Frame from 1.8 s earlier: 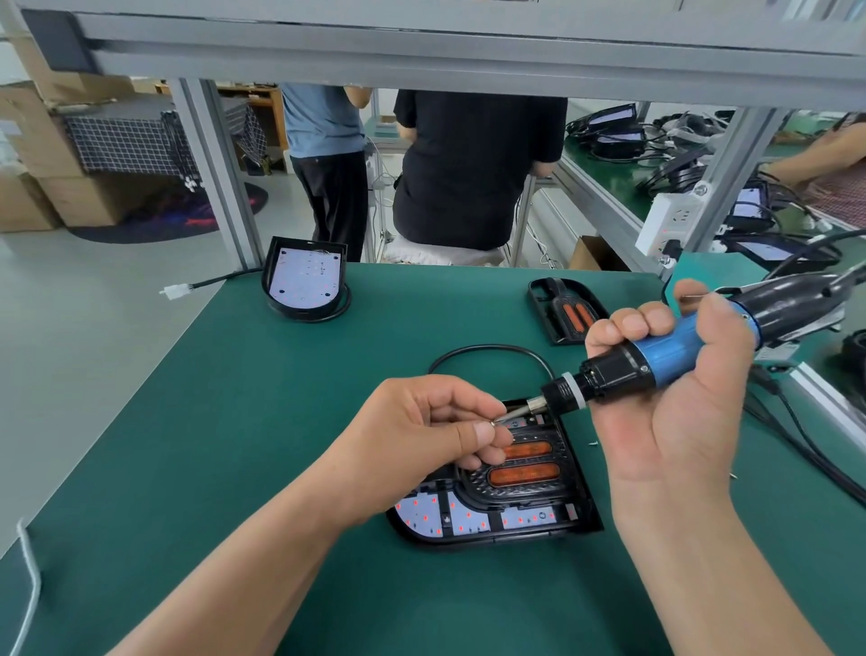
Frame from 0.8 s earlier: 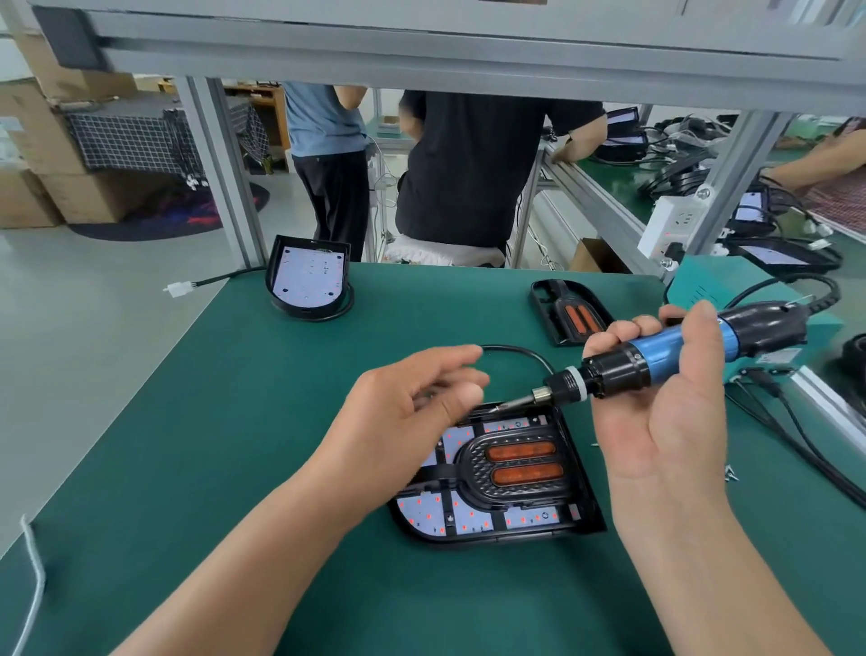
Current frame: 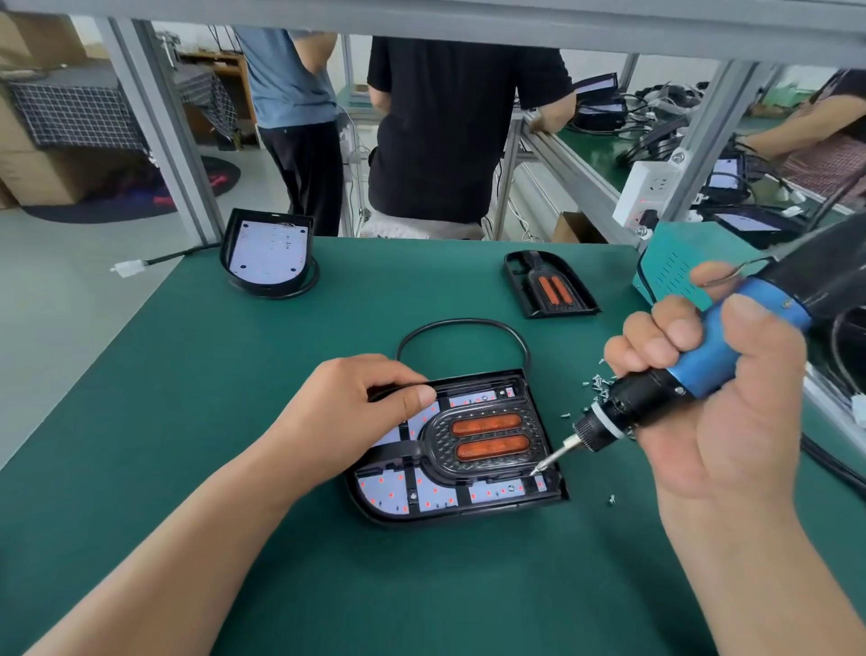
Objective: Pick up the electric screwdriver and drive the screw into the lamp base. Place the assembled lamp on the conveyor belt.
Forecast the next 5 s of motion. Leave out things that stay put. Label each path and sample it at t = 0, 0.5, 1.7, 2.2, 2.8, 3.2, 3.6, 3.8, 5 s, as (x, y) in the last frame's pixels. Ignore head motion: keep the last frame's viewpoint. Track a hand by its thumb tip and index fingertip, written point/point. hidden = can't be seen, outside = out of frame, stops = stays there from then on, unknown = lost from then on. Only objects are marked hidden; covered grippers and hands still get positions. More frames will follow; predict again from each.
blue and black electric screwdriver: (710, 360) (708, 356) (719, 350) (865, 344) (827, 404) (790, 420) (777, 408) (799, 435) (799, 435)
assembled black lamp with orange strips: (457, 449) (459, 450) (457, 448) (455, 449) (457, 447) (455, 448) (456, 447) (456, 444) (517, 401)
left hand: (429, 389)/(431, 388) (428, 390)/(430, 395) (428, 388)/(430, 392) (427, 386)/(429, 391) (426, 386)/(428, 389) (387, 348)/(394, 354) (427, 403)/(411, 422) (423, 393)/(395, 416) (375, 332)/(391, 304)
right hand: (713, 304)/(699, 286) (693, 317)/(680, 291) (710, 307)/(660, 282) outside/(842, 296) (771, 409)/(831, 427) (750, 442)/(798, 403) (734, 408)/(760, 384) (648, 411)/(644, 397) (553, 357)/(557, 311)

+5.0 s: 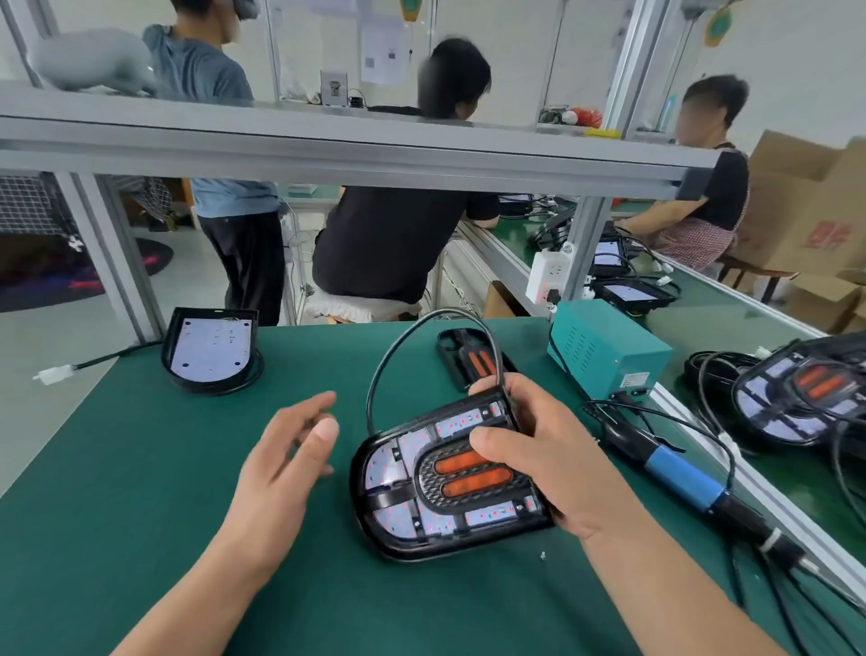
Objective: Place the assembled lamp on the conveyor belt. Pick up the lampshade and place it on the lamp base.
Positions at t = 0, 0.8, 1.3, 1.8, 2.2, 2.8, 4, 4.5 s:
assembled black lamp with orange strips: (451, 476) outside outside hidden hidden hidden hidden hidden
black lamp base with white LED board: (211, 348) (211, 348) (211, 348) (211, 348) (211, 348) (215, 356) (331, 497) (352, 528)
black lampshade with orange strips: (472, 356) (472, 356) (472, 356) (472, 356) (472, 356) (472, 356) (467, 356) (435, 360)
left hand: (321, 429)/(335, 398) (317, 419)/(341, 412) (325, 424)/(351, 420) (326, 423)/(344, 449) (295, 417)/(321, 419) (209, 412)/(195, 396) (279, 462)/(316, 433) (311, 475)/(341, 467)
right hand: (476, 435)/(476, 394) outside outside (699, 367)/(711, 335) (380, 400)/(374, 377) (244, 394)/(250, 391) (470, 363)/(501, 363) (453, 386)/(452, 364)

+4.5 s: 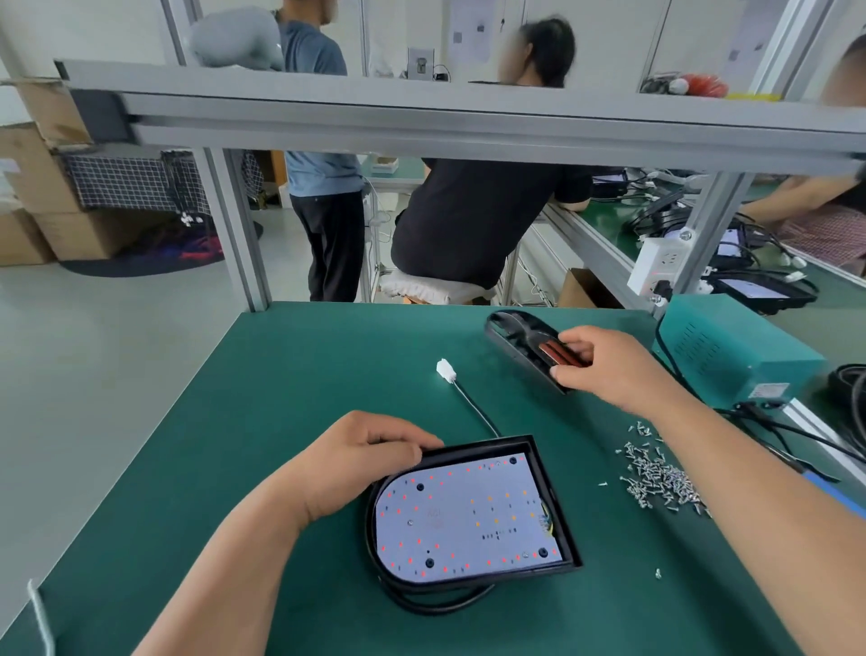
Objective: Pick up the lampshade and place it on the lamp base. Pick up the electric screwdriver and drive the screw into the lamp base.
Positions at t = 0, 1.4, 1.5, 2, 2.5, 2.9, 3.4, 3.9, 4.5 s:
blue and black electric screwdriver: (816, 480) (816, 480) (816, 480) (842, 488) outside (860, 500) (860, 499) outside outside
black lampshade with orange strips: (537, 348) (493, 507) stops
left hand: (416, 452)/(443, 448) (453, 448)/(460, 435) (456, 429)/(458, 407) (696, 523)/(644, 467) (656, 569)/(642, 534) (672, 490)/(648, 420) (676, 479)/(667, 471) (645, 471)/(669, 475) (659, 423)/(667, 417)
right hand: (552, 377)/(552, 353) (642, 444)/(629, 427) (704, 434)/(693, 416) (777, 479)/(794, 458) (789, 485)/(796, 461) (797, 493)/(819, 473) (784, 500)/(825, 490) (807, 479)/(824, 479) outside/(825, 409)

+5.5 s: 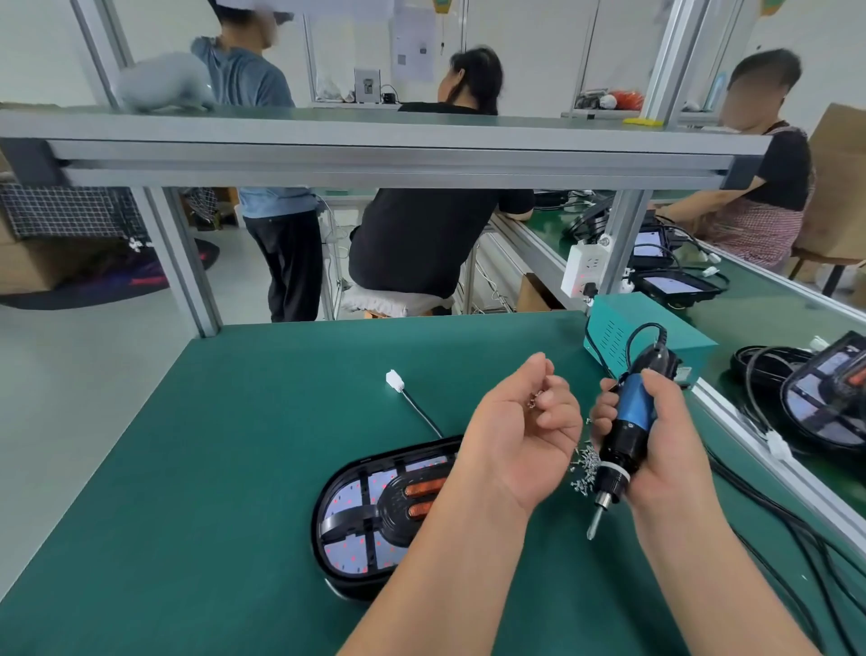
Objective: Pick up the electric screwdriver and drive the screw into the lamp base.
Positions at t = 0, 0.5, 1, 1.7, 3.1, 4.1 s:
blue and black electric screwdriver: (633, 411) (604, 388) (555, 371) (525, 364) (521, 362) (532, 368)
black lamp base with white LED board: (386, 518) (386, 518) (426, 530) (440, 536) stops
black lampshade with orange strips: (406, 505) (406, 505) (441, 518) (455, 522) stops
left hand: (559, 373)/(554, 379) (358, 364)/(372, 365) (406, 435)/(425, 445) (418, 434)/(425, 433) (420, 448)/(424, 436) (404, 445)/(412, 463)
right hand: (634, 366)/(604, 383) (608, 350)/(582, 365) (561, 332)/(561, 342) (535, 326)/(535, 332) (531, 328)/(534, 332) (549, 328)/(541, 332)

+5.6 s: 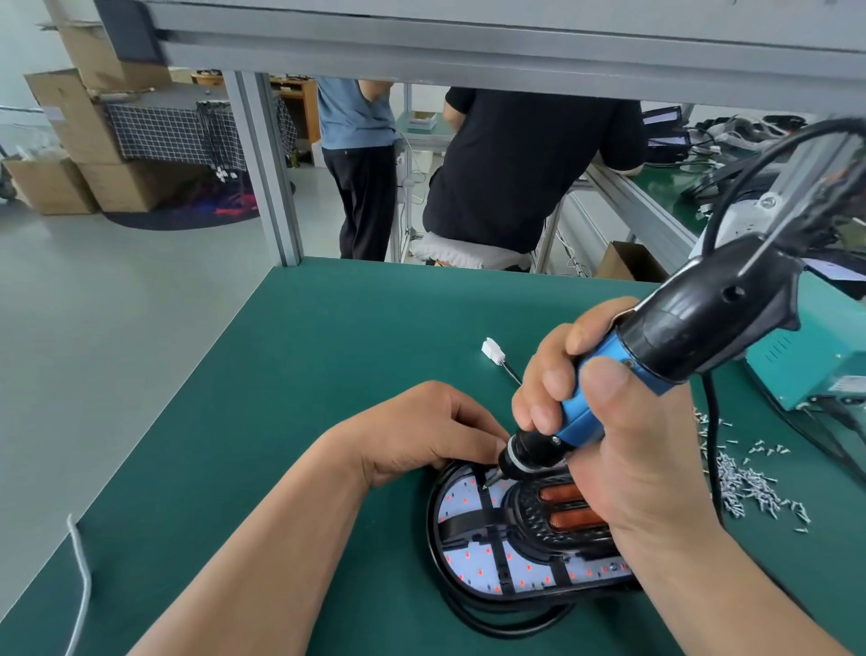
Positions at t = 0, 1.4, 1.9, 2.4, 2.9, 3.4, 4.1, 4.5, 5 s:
blue and black electric screwdriver: (616, 379) (696, 367) (677, 361) (682, 363) (677, 358) (746, 349) (750, 346) (742, 349) (711, 345)
black lamp base with white LED board: (528, 534) (543, 527) (543, 527) (543, 527) (543, 527) (545, 527) (542, 524) stops
black lampshade with orange strips: (544, 517) (561, 515) (561, 515) (561, 515) (561, 515) (563, 515) (560, 510) stops
handful of small silver screws: hidden hidden hidden hidden (487, 409) (489, 416) (492, 427) stops
left hand: (505, 454)/(505, 460) (513, 412)/(534, 414) (523, 427)/(537, 422) (517, 423)/(532, 413) (523, 428)/(531, 419) (538, 427)/(534, 432) (541, 450)/(542, 448) (542, 451)/(540, 448) (528, 450)/(534, 451)
right hand: (551, 367)/(572, 350) (734, 319)/(699, 327) (719, 311)/(686, 318) (719, 312)/(690, 321) (703, 305)/(676, 320) (772, 291)/(747, 305) (746, 288)/(731, 277) (730, 297)/(717, 283) (676, 317)/(690, 320)

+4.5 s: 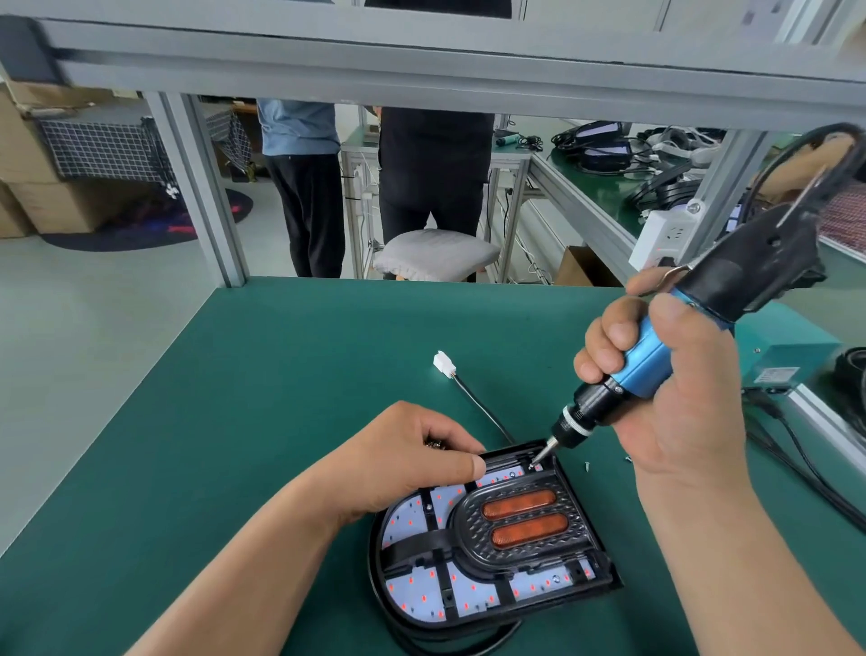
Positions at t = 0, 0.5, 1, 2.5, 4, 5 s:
blue and black electric screwdriver: (656, 354) (625, 352) (671, 353) (627, 367) (630, 363) (564, 390)
black lamp base with white LED board: (487, 540) (488, 534) (494, 549) (494, 549) (494, 549) (461, 499)
black lampshade with orange strips: (505, 523) (503, 518) (512, 534) (512, 534) (512, 534) (471, 484)
left hand: (484, 465)/(485, 462) (474, 464)/(480, 465) (446, 428)/(469, 432) (465, 438)/(480, 432) (449, 451)/(454, 460) (440, 444)/(446, 444)
right hand: (641, 305)/(631, 292) (592, 327)/(606, 329) (684, 295)/(667, 292) (647, 316)/(632, 318) (654, 305)/(625, 320) (542, 353)/(523, 338)

